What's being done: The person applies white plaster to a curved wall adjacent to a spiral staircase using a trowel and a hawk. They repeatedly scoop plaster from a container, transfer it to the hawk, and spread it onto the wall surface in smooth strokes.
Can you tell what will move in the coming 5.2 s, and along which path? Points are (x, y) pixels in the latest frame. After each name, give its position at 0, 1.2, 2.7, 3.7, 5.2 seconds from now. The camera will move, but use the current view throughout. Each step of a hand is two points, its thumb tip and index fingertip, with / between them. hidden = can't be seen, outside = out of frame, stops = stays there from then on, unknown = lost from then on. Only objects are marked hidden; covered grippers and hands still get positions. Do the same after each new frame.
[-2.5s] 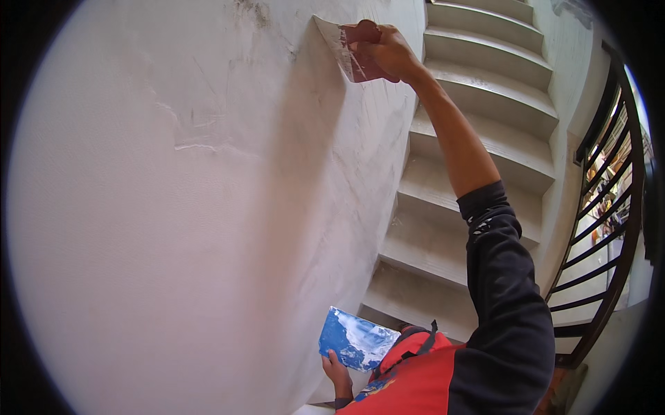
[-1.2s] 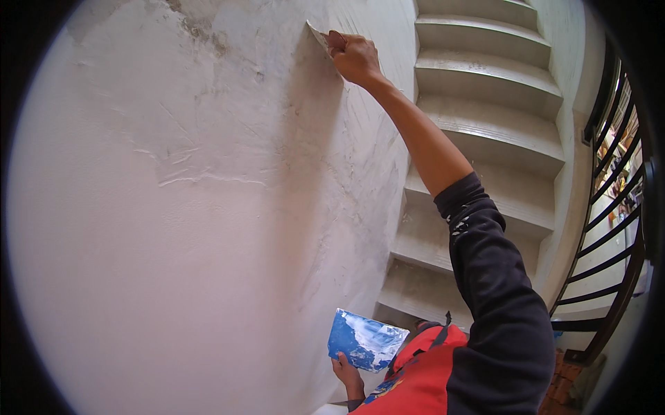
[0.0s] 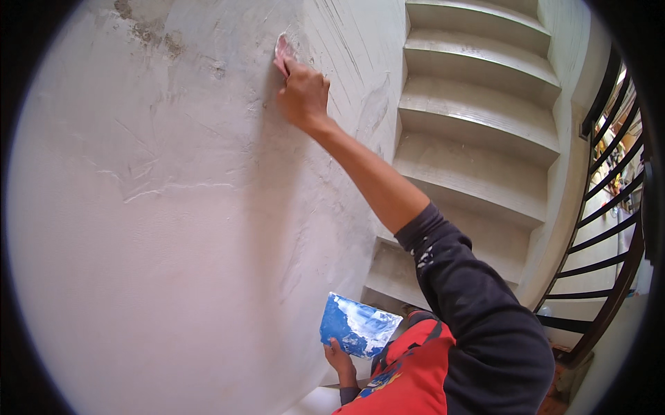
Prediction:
red plastic scraper: (283, 56) (315, 90) (282, 102) (416, 280) (373, 337)
blue plastic scraper (hawk): (357, 325) (350, 324) (350, 327) (367, 327) (346, 341)
left hand: (331, 339)/(331, 333) (323, 337)/(323, 331) (321, 339)/(321, 333) (356, 339)/(354, 338) (354, 354)/(357, 352)
right hand: (286, 76)/(284, 72) (316, 79)/(307, 77) (301, 110)/(290, 105) (418, 271)/(421, 271) (386, 336)/(391, 336)

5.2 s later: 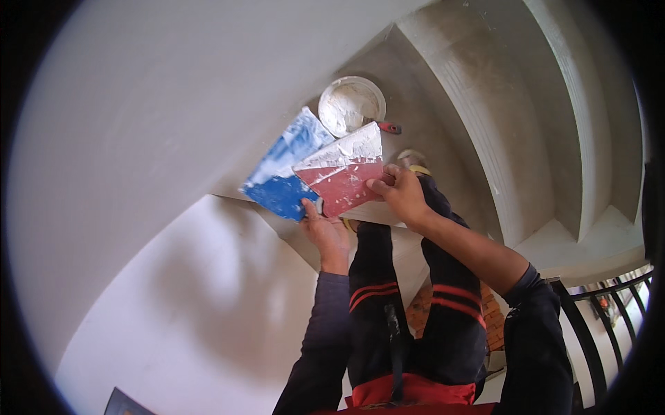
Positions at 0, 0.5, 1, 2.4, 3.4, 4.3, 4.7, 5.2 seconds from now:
red plastic scraper: (343, 171) (305, 168) (320, 151) (346, 122) (355, 127) (371, 125) (380, 125) (395, 123)
blue plastic scraper (hawk): (288, 166) (258, 149) (275, 118) (320, 82) (344, 77) (365, 79) (380, 78) (397, 77)
putty knife with red and gray handle: (382, 126) (382, 126) (390, 89) (388, 101) (413, 151) (415, 122) (431, 116) (458, 106)
white plaster bucket: (351, 107) (351, 107) (351, 107) (351, 107) (393, 120) (432, 102) stops
left hand: (304, 198)/(307, 190) (286, 197)/(277, 187) (294, 152)/(297, 131) (324, 115)/(330, 101) (332, 113)/(341, 103) (340, 113)/(352, 101) (351, 111)/(361, 98) (364, 108)/(372, 96)
right hand: (371, 182)/(374, 178) (393, 147)/(400, 126) (393, 91)/(402, 79) (396, 109)/(389, 100) (433, 165)/(420, 160) (432, 135)/(424, 133) (438, 125)/(437, 112) (458, 105)/(466, 92)

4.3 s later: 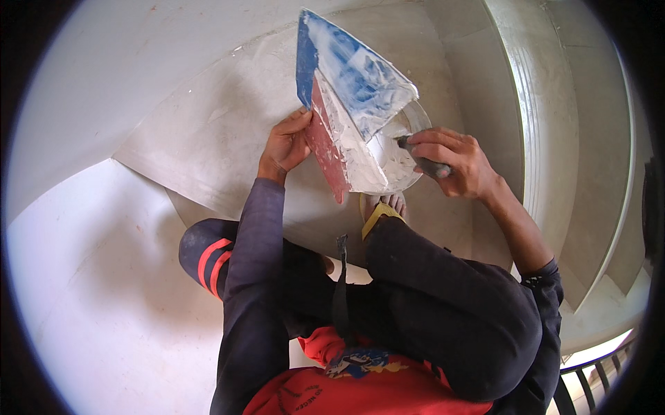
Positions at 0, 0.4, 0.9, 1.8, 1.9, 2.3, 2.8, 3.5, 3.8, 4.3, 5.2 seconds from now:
red plastic scraper: (341, 143) (354, 142) (376, 143) (376, 152) (372, 151) (363, 145) (339, 155) (329, 154) (342, 161) (337, 172) (351, 149)
blue plastic scraper (hawk): (351, 75) (373, 73) (396, 76) (399, 88) (396, 91) (386, 85) (357, 93) (358, 96) (381, 110) (412, 117) (382, 85)
putty knife with red and gray handle: (407, 145) (435, 139) (476, 136) (452, 95) (448, 97) (470, 125) (488, 135) (501, 138) (522, 111) (515, 78) (511, 96)
left hand: (303, 112)/(325, 103) (318, 108)/(338, 97) (338, 107)/(355, 96) (344, 113)/(362, 106) (342, 115)/(360, 109) (325, 112)/(340, 104) (296, 121)/(307, 113) (298, 119)/(311, 115) (314, 121)/(331, 122) (324, 107)/(354, 104) (303, 96)/(320, 90)
right hand: (429, 169)/(420, 156) (443, 151)/(447, 127) (476, 130)/(489, 114) (439, 112)/(448, 98) (436, 111)/(445, 101) (483, 114)/(483, 116) (524, 139)/(518, 128) (544, 153)/(535, 141) (565, 145)/(553, 122) (560, 130)/(561, 113) (559, 115)/(558, 102)

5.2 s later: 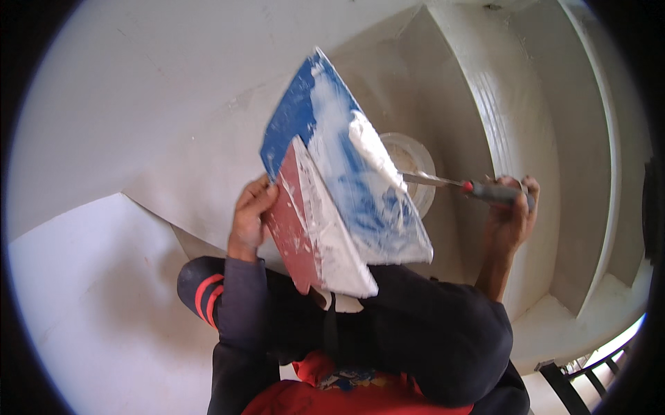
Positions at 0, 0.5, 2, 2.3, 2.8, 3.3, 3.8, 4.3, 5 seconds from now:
red plastic scraper: (312, 228) (283, 222) (318, 178) (323, 177) (324, 178) (328, 183) (325, 184) (315, 172) (306, 170)
blue plastic scraper (hawk): (343, 166) (297, 165) (342, 108) (347, 112) (348, 117) (355, 123) (353, 122) (340, 108) (329, 103)
putty knife with red and gray handle: (463, 187) (405, 181) (421, 213) (422, 183) (410, 200) (401, 228) (377, 232) (388, 210) (380, 204)
left hand: (271, 185)/(289, 169) (245, 190)/(255, 168) (283, 143)/(308, 133) (286, 141)/(309, 132) (290, 143)/(315, 134) (292, 148)/(320, 140) (293, 148)/(321, 140) (289, 142)/(313, 132) (282, 139)/(305, 127)
right hand: (519, 198)/(524, 178) (410, 188)/(422, 165) (418, 224)/(434, 202) (409, 194)/(425, 167) (413, 191)/(433, 173) (415, 228)/(437, 203) (383, 243)/(400, 226) (406, 205)/(437, 197) (390, 201)/(424, 197)

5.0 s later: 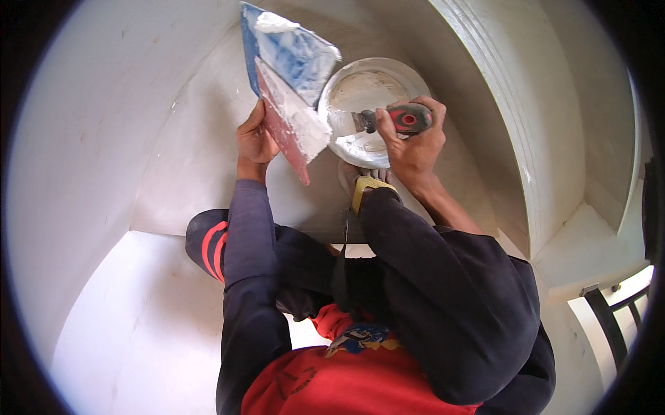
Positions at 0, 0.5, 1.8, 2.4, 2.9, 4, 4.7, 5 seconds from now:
red plastic scraper: (291, 122) (290, 121) (291, 124) (306, 117) (300, 118) (296, 123) (296, 120) (299, 117)
blue plastic scraper (hawk): (288, 54) (288, 54) (286, 65) (308, 55) (300, 55) (289, 58) (288, 56) (306, 55)
putty knife with red and gray handle: (369, 121) (361, 125) (354, 172) (362, 157) (371, 106) (368, 100) (373, 101) (405, 109)
left hand: (257, 103)/(275, 84) (255, 104)/(272, 84) (236, 110)/(252, 90) (252, 99)/(271, 81) (250, 102)/(269, 84) (245, 106)/(263, 88) (249, 102)/(265, 85) (251, 104)/(266, 87)
right hand: (378, 115)/(411, 100) (381, 141)/(393, 115) (360, 168)/(340, 167) (372, 158)/(358, 151) (375, 103)/(389, 79) (376, 79)/(385, 71) (380, 87)/(391, 76) (434, 90)/(438, 85)

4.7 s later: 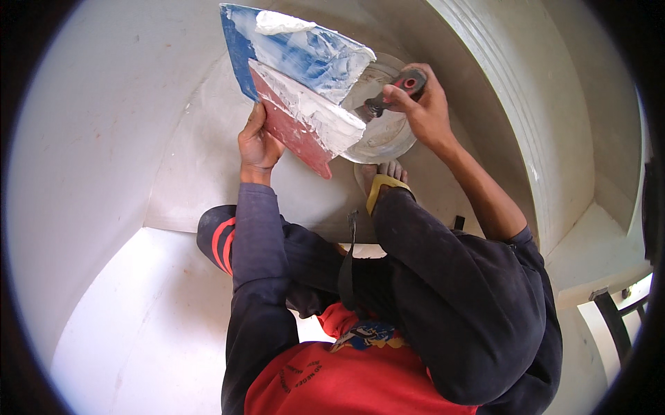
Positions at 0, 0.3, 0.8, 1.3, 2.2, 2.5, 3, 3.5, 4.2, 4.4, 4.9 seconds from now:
red plastic scraper: (304, 121) (307, 119) (285, 157) (279, 178) (288, 189) (282, 193) (281, 193) (266, 176) (278, 205) (286, 204) (270, 213)
blue plastic scraper (hawk): (294, 56) (312, 55) (290, 90) (313, 120) (325, 131) (322, 135) (316, 133) (288, 108) (293, 135) (293, 127) (270, 130)
putty knife with red and gray handle: (382, 101) (415, 109) (480, 105) (393, 37) (438, 57) (422, 69) (451, 76) (386, 121) (378, 123) stops
white plaster bucket: (372, 110) (372, 110) (372, 110) (372, 110) (372, 110) (372, 110) (372, 110) (372, 110) (344, 106) (297, 93) (245, 98)
left hand: (256, 104)/(272, 86) (258, 106)/(273, 89) (234, 137)/(248, 122) (244, 139)/(266, 128) (256, 144)/(277, 135) (252, 145)/(275, 132) (248, 147)/(272, 134) (227, 144)/(247, 130) (230, 180)/(247, 160) (234, 184)/(249, 162) (220, 179)/(234, 154)
right hand: (389, 86)/(400, 74) (446, 89)/(450, 84) (541, 102)/(536, 85) (444, 11)/(434, 16) (539, 72)/(521, 31) (523, 103)/(528, 67) (531, 112)/(538, 89) (430, 121)/(433, 119) (386, 142)/(386, 133) (347, 123)/(345, 112) (370, 111)/(364, 109)

